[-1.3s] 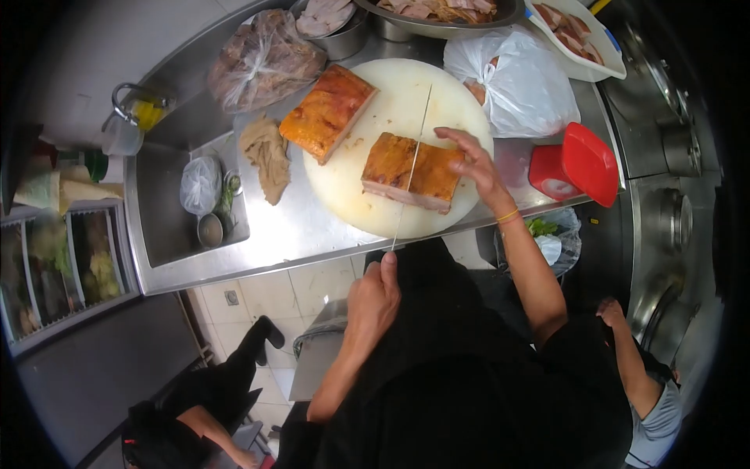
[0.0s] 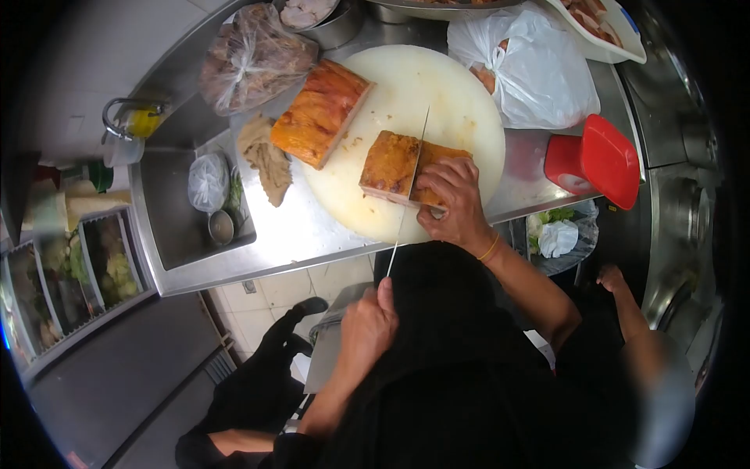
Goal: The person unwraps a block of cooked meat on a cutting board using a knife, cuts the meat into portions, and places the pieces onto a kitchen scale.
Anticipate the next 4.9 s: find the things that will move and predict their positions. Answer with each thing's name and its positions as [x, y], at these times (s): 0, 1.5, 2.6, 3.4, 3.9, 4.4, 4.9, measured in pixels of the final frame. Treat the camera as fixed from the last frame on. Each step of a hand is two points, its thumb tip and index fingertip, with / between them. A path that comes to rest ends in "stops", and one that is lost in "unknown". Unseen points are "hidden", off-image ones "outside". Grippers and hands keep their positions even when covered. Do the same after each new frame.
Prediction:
long kitchen knife: [407, 205] [401, 234] [406, 204] [379, 172] [376, 195] [362, 224] [356, 222]
block of roast pork belly: [417, 171] [418, 188] [436, 191] [449, 165] [614, 130] [602, 149] [606, 146]
square piece of roast pork belly: hidden hidden [386, 174] [360, 148] stops
left hand: [387, 281]/[381, 305] [394, 261]/[386, 286] [387, 265]/[379, 292] [359, 229]/[352, 255] [353, 257]/[357, 284] [342, 286]/[348, 301] [334, 285]/[347, 302]
right hand: [429, 205]/[424, 187] [364, 115]/[369, 65] [444, 221]/[421, 161] [465, 198]/[466, 162] [613, 169]/[627, 135] [600, 183]/[619, 140] [607, 166]/[620, 137]

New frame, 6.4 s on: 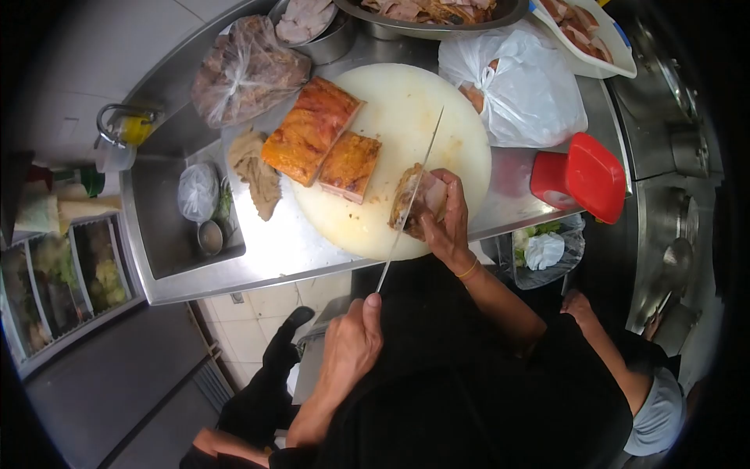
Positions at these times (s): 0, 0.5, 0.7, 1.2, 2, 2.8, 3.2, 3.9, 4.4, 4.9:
long kitchen knife: [405, 217] [399, 233] [401, 225] [412, 194] [405, 206] [399, 213] [386, 240] [373, 243] [362, 244] [365, 241]
block of roast pork belly: [420, 202] [421, 200] [421, 198] [425, 195] [422, 198] [415, 217] [422, 210] [422, 210] [440, 177] [441, 173]
thin pork trimming: hidden hidden hidden [403, 195] [403, 195] [395, 203] [387, 180] hidden hidden hidden
left hand: [374, 295]/[369, 320] [367, 317]/[361, 338] [373, 307]/[366, 330] [382, 268]/[376, 293] [381, 271]/[376, 295] [384, 258]/[375, 286] [358, 303]/[353, 323] [354, 314]/[360, 333] [349, 316]/[355, 337] [349, 309]/[354, 328]
right hand: [420, 206]/[436, 173] [417, 207]/[435, 172] [416, 207]/[434, 173] [416, 202]/[434, 172] [417, 202]/[433, 175] [406, 193]/[401, 174] [400, 178]/[398, 162] [445, 190]/[405, 156] [454, 197]/[453, 166] [456, 158]/[456, 126]

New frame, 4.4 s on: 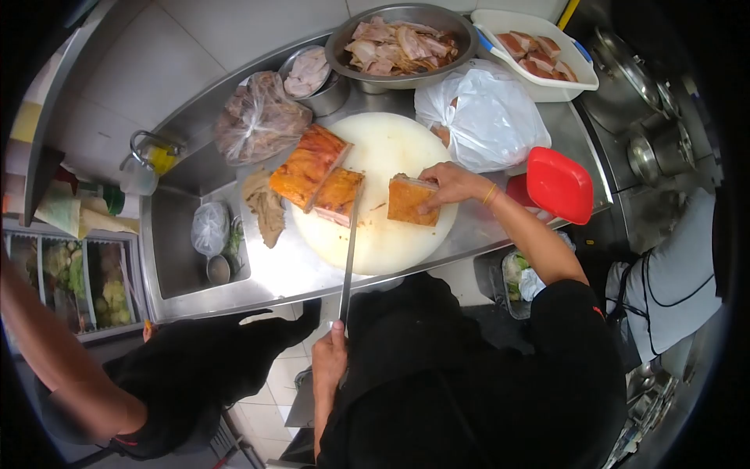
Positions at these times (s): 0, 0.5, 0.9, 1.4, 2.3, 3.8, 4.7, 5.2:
long kitchen knife: [349, 260] [352, 258] [355, 252] [352, 250] [350, 281] [353, 249] [345, 246] [344, 249]
block of roast pork belly: [412, 199] [414, 197] [410, 194] [559, 166] [557, 187] [407, 220] [401, 219] [399, 221]
left hand: [336, 322]/[343, 348] [336, 315]/[343, 339] [338, 310]/[343, 334] [331, 306]/[335, 330] [324, 333]/[326, 352] [335, 311]/[343, 334] [329, 307]/[334, 330] [328, 311]/[334, 331]
right hand: [424, 215]/[425, 191] [423, 182]/[425, 157] [417, 219]/[414, 177] [549, 173]/[577, 166] [565, 178]/[592, 183] [415, 231]/[411, 185] [405, 240]/[396, 195] [398, 240]/[390, 214]

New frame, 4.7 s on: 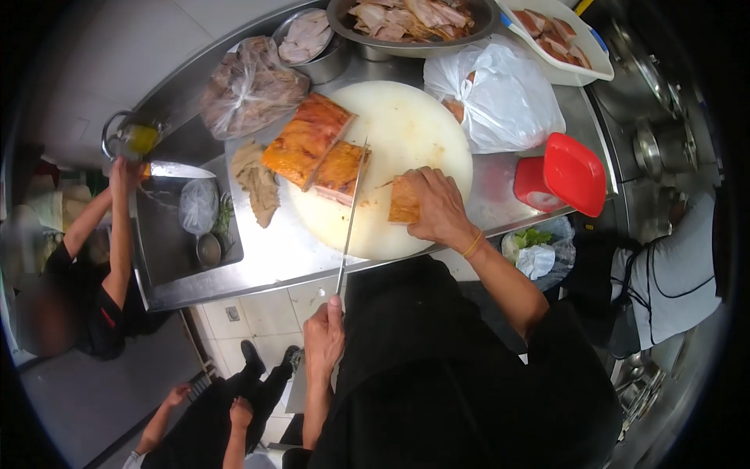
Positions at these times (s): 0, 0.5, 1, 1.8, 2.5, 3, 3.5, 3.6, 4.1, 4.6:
long kitchen knife: [349, 229] [348, 232] [345, 238] [369, 237] [372, 247] [382, 200] [383, 216] [383, 218] [385, 232] [379, 222]
block of roast pork belly: [410, 199] [413, 202] [408, 200] [401, 211] [395, 213] [395, 214] [398, 227] [409, 232] stops
left hand: [333, 297]/[338, 319] [332, 302]/[338, 321] [329, 303]/[337, 323] [351, 308]/[353, 331] [353, 313]/[353, 338] [363, 260]/[363, 291] [365, 274]/[364, 297] [366, 276]/[364, 299] [369, 276]/[365, 298] [358, 270]/[357, 297]
right hand: [415, 223]/[406, 174] [409, 224]/[402, 196] [409, 217]/[398, 194] [400, 232]/[395, 191] [395, 230]/[391, 189] [395, 227]/[390, 187] [385, 235]/[391, 197] [378, 199]/[388, 165] [343, 152]/[345, 103] [351, 130]/[361, 93]

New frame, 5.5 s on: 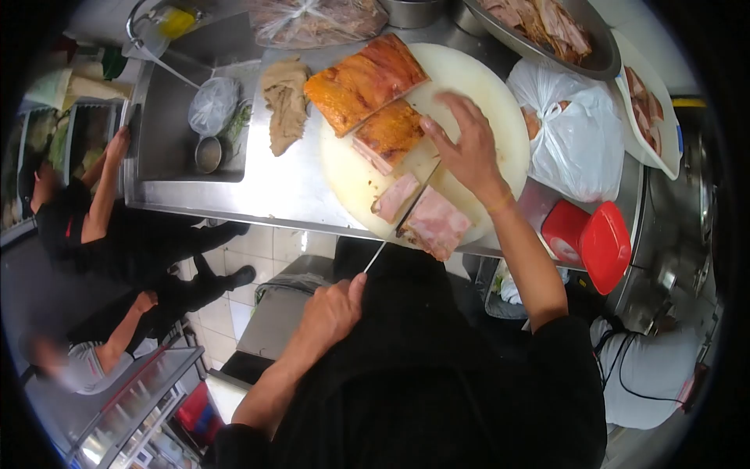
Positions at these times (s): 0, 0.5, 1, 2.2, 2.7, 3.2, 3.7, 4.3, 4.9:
long kitchen knife: [401, 220] [372, 255] [370, 246] [362, 207] [376, 201] [395, 210] [398, 243] [389, 259] [438, 213]
block of roast pork belly: [436, 223] [436, 223] [436, 223] [457, 186] [476, 155] [621, 244] [608, 245] [607, 259] [611, 243]
left hand: [357, 278]/[348, 298] [330, 308]/[318, 325] [325, 308]/[316, 321] [319, 277]/[318, 292] [329, 271]/[326, 286] [337, 272]/[327, 285] [337, 296]/[321, 307] [332, 305]/[322, 309] [375, 277]/[366, 293]
right hand: [418, 127]/[432, 99] [386, 215]/[391, 200] [500, 89]/[522, 44] [454, 202]/[476, 170] [461, 178]/[490, 144] [611, 240]/[635, 248] [607, 239]/[629, 250] [623, 255]/[646, 265] [607, 245]/[628, 240]

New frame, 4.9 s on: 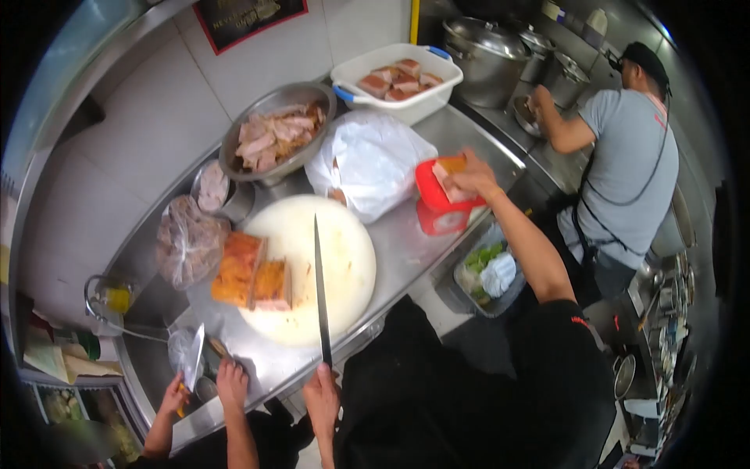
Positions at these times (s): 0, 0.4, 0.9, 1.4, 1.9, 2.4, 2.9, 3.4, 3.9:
long kitchen knife: [321, 299] [316, 237] [314, 241] [340, 253] [311, 284] [280, 352] [283, 362] [278, 368] [274, 351]
block of roast pork belly: [452, 177] [439, 87] [384, 101] hidden hidden hidden hidden hidden hidden
square piece of roast pork belly: [272, 285] [272, 285] [272, 285] [272, 285] [272, 285] [277, 289] [279, 291] [285, 293] [288, 288]
left hand: [319, 363]/[337, 381] [325, 294]/[343, 313] [350, 291]/[365, 308] [363, 299]/[375, 318] [341, 352]/[352, 360] [311, 418]/[323, 423] [307, 425]/[318, 430] [306, 426]/[318, 427] [295, 413]/[310, 416]
right hand: [447, 182]/[463, 157] [440, 88]/[441, 79] [376, 102]/[381, 88] [373, 71]/[381, 71] [312, 221]/[277, 214] [292, 297]/[258, 278] [277, 315]/[264, 284] [277, 311]/[274, 284] [280, 307]/[277, 282]

